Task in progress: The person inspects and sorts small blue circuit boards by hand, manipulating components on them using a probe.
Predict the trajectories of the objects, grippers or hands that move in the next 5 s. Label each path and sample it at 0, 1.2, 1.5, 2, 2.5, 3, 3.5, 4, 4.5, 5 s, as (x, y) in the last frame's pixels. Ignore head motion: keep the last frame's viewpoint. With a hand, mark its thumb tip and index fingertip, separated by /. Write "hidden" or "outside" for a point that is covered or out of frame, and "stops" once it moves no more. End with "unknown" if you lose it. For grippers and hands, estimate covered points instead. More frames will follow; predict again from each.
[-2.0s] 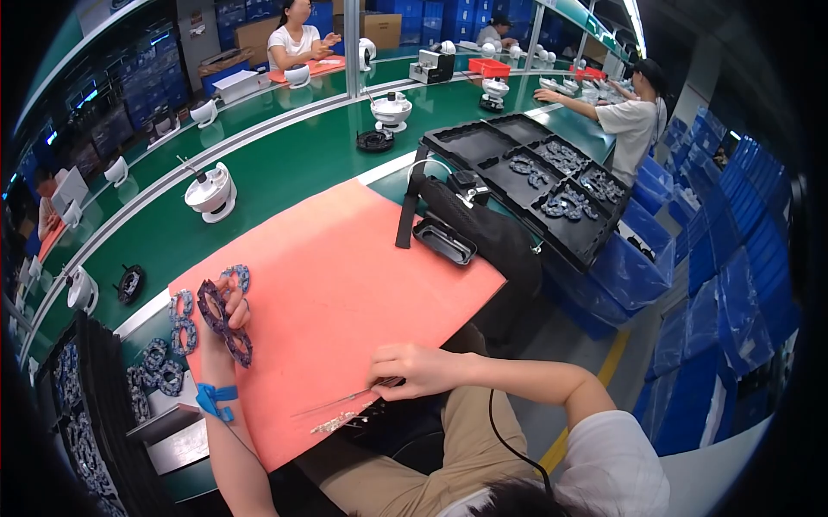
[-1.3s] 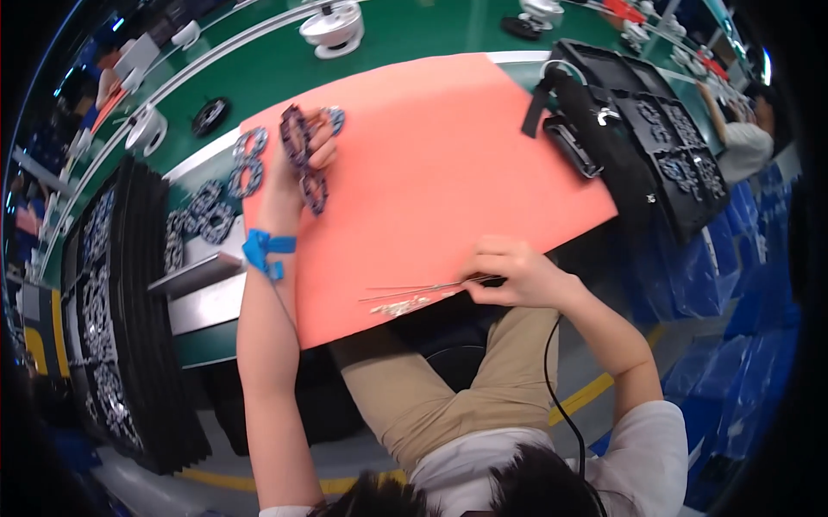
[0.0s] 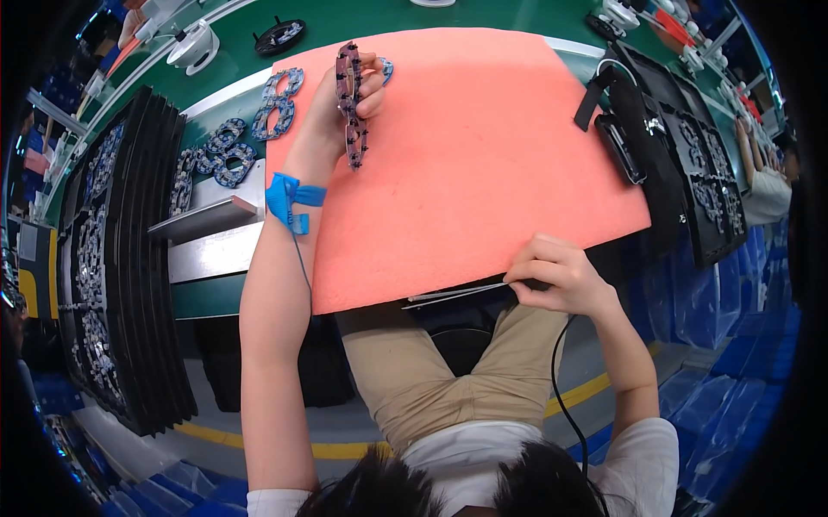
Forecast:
bunch of blue circuit boards: (351, 105) (381, 94) (402, 104) (417, 114) (468, 238) (538, 343) (530, 360) (513, 368) (499, 356) (568, 327)
left hand: (366, 53)/(373, 72) (315, 59)/(354, 71) (363, 44)/(377, 63) (351, 64)/(363, 67) (461, 209)/(468, 205) (523, 347)/(523, 349) (525, 348)/(523, 342) (509, 359)/(518, 354) (493, 345)/(499, 336) (577, 331)/(560, 317)
right hand: (519, 283)/(517, 277) (397, 128)/(388, 101) (416, 105)/(406, 104) (425, 74)/(417, 99) (544, 227)/(507, 226) (581, 324)/(557, 338) (561, 346)/(558, 344) (716, 228)/(717, 234) (695, 220)/(702, 231) (578, 372)/(573, 347)

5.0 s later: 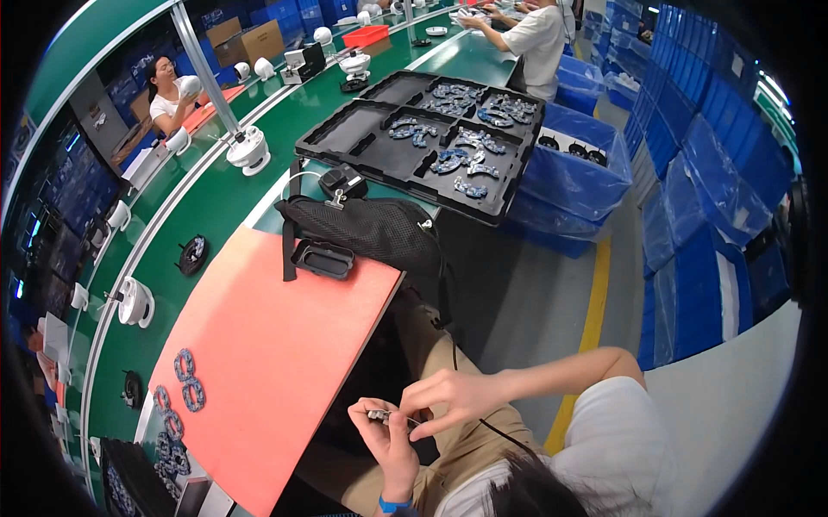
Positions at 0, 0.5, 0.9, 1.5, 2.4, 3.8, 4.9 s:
bunch of blue circuit boards: (384, 416) (380, 410) (384, 413) (392, 382) hidden hidden hidden
blue figure-eight circuit board: (189, 380) (189, 380) (189, 380) (189, 380) (189, 380) (207, 358) (220, 374)
left hand: (398, 410)/(377, 412) (373, 415)/(367, 394) (391, 420)/(374, 389) (398, 398)/(362, 378) (219, 401)/(188, 397) (217, 356)/(204, 358) (218, 361)/(210, 355)
right hand: (421, 436)/(407, 421) (491, 175)/(495, 174) (505, 150)/(514, 140) (403, 365)/(389, 360) (260, 258)/(256, 251) (188, 316)/(206, 339) (212, 274)/(222, 250)

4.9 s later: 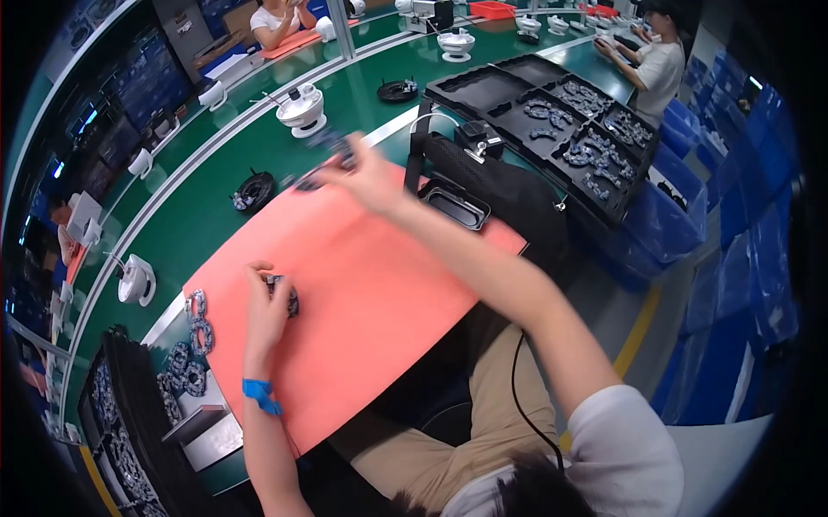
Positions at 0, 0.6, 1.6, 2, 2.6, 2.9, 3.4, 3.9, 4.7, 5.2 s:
blue figure-eight circuit board: (282, 295) (283, 291) (326, 288) (330, 298) (316, 289) (323, 288) (329, 303) (342, 334) (590, 201) hidden
left hand: (286, 279)/(274, 269) (295, 297)/(266, 282) (337, 294)/(311, 273) (344, 302)/(317, 280) (329, 305)/(323, 282) (325, 306)/(330, 277) (325, 299)/(326, 278) (344, 326)/(326, 317) (294, 302)/(294, 302) (290, 295)/(295, 298)
right hand: (320, 177)/(339, 155) (535, 108)/(543, 108) (540, 130)/(540, 128) (407, 225)/(406, 220) (491, 164)/(479, 165) (588, 160)/(595, 152) (584, 168)/(590, 163) (368, 342)/(360, 327) (598, 202)/(592, 197) (572, 191)/(565, 185)

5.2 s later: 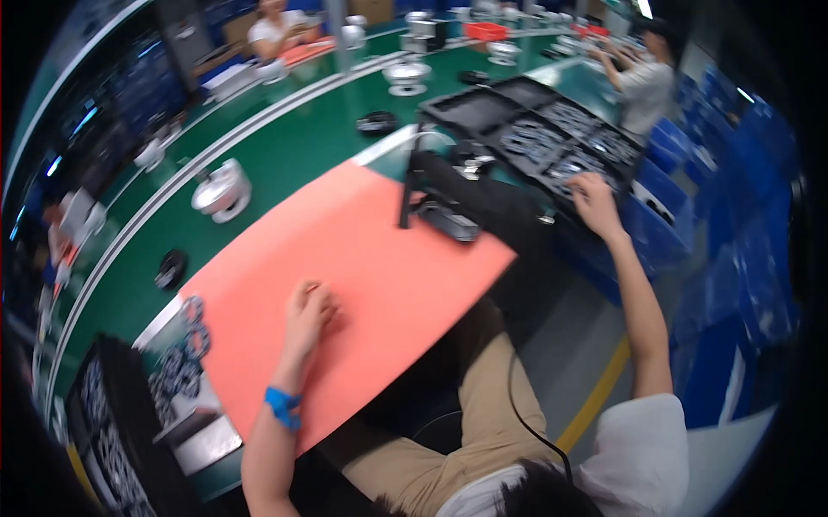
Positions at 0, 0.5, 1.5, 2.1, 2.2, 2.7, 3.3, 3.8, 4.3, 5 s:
blue figure-eight circuit board: (195, 328) (200, 311) (288, 276) (289, 288) (288, 290) (282, 276) (257, 274) (278, 300) stops
left hand: (319, 284)/(323, 288) (214, 304)/(179, 301) (283, 279)/(262, 283) (288, 281)/(264, 294) (284, 281)/(264, 294) (288, 283)/(291, 288) (261, 282)/(259, 279) (297, 299)/(278, 275) stops
right hand: (574, 190)/(567, 186) (326, 271)/(316, 270) (270, 249)/(282, 267) (268, 251)/(279, 285) (269, 253)/(280, 286) (271, 236)/(279, 268) (271, 257)/(268, 230) (525, 143)/(543, 140) (526, 140)/(530, 145) (511, 141)/(515, 136)

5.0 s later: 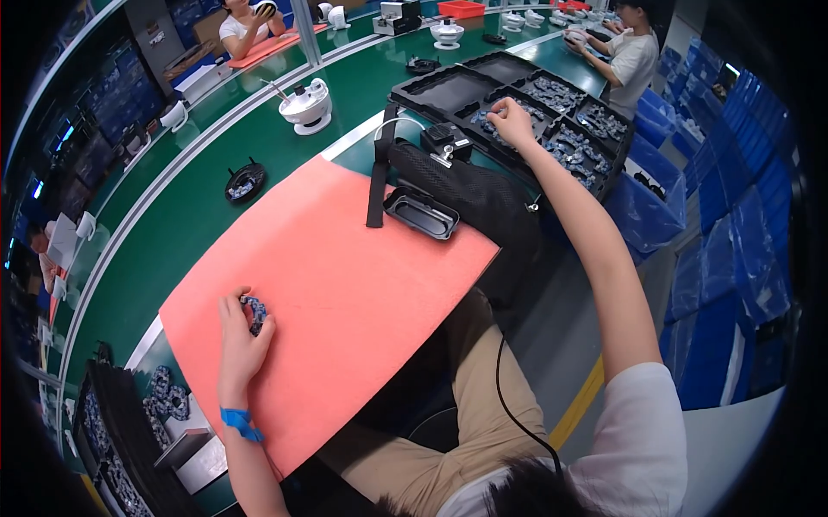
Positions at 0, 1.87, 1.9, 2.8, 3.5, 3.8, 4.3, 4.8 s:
blue figure-eight circuit board: (254, 313) (296, 303) (297, 303) (369, 300) (521, 113) hidden hidden hidden
left hand: (265, 319)/(247, 292) (300, 324)/(293, 279) (300, 325)/(292, 280) (378, 310)/(363, 273) (363, 303)/(342, 267) stops
right hand: (488, 116)/(493, 111) (491, 103)/(502, 101) (490, 104)/(501, 101) (394, 296)/(379, 285) (518, 106)/(522, 106) (531, 105)/(532, 103) (534, 118)/(535, 116) (536, 124)/(534, 120)

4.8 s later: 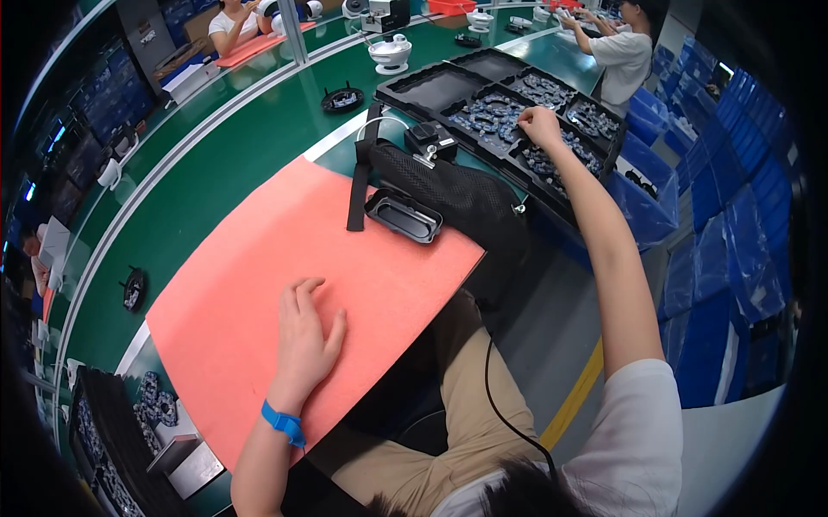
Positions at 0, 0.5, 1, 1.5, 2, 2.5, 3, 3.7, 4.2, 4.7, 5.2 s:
blue ring-shaped circuit board: (149, 386) (149, 386) (149, 386) (153, 392) (154, 321) (239, 305) (237, 316) (246, 319) (252, 314) (262, 313) (435, 337)
left hand: (335, 313)/(318, 283) (337, 311)/(321, 284) (230, 291)/(207, 277) (163, 360)/(156, 356) (177, 319)/(163, 304) (259, 306)/(223, 279) (266, 318)/(217, 297) (251, 325)/(233, 297) (254, 315)/(227, 291) (271, 314)/(254, 293) (419, 343)/(404, 310)
right hand: (522, 123)/(521, 119) (514, 123)/(513, 119) (312, 224)/(301, 219) (261, 308)/(254, 307) (241, 291)/(241, 291) (237, 280)/(243, 283) (228, 279)/(227, 290) (586, 137)/(587, 132) (591, 141)/(595, 141) (575, 147)/(579, 147) (446, 315)/(438, 307)

